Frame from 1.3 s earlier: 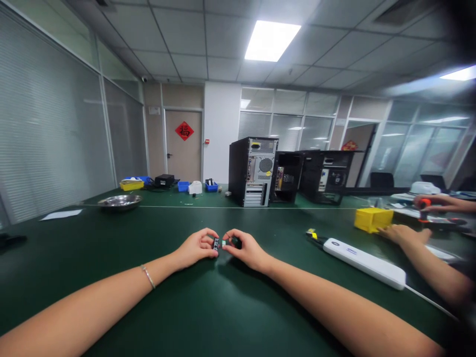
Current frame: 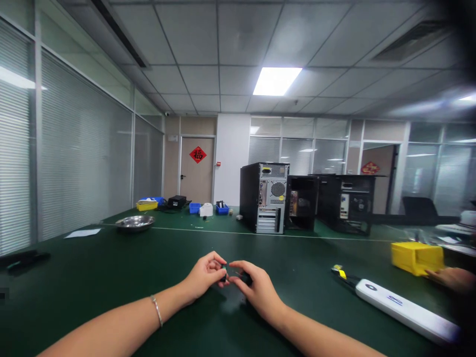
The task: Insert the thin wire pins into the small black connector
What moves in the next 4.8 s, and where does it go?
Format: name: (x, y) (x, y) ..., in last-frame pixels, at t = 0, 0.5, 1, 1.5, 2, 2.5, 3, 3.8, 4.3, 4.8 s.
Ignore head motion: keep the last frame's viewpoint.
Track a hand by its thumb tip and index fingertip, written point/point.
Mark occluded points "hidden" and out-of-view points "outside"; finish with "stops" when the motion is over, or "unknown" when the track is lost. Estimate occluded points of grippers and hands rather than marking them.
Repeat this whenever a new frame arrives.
small green circuit board with black connector: (227, 277) (218, 268) (222, 275) (224, 274) (226, 275) (221, 270) (227, 271) (226, 276) (223, 273) (228, 276)
left hand: (231, 270)/(225, 265) (226, 275)/(229, 267) (229, 283)/(229, 274) (230, 280)/(231, 273) (232, 281)/(232, 272) (227, 275)/(222, 264) (226, 278)/(234, 263) (230, 278)/(236, 277) (229, 276)/(229, 272) (232, 280)/(231, 278)
right hand: (232, 279)/(229, 267) (236, 268)/(237, 283) (233, 276)/(236, 290) (233, 275)/(236, 289) (232, 275)/(232, 286) (235, 273)/(233, 281) (236, 272)/(235, 281) (234, 276)/(232, 285) (237, 271)/(236, 280) (233, 280)/(231, 280)

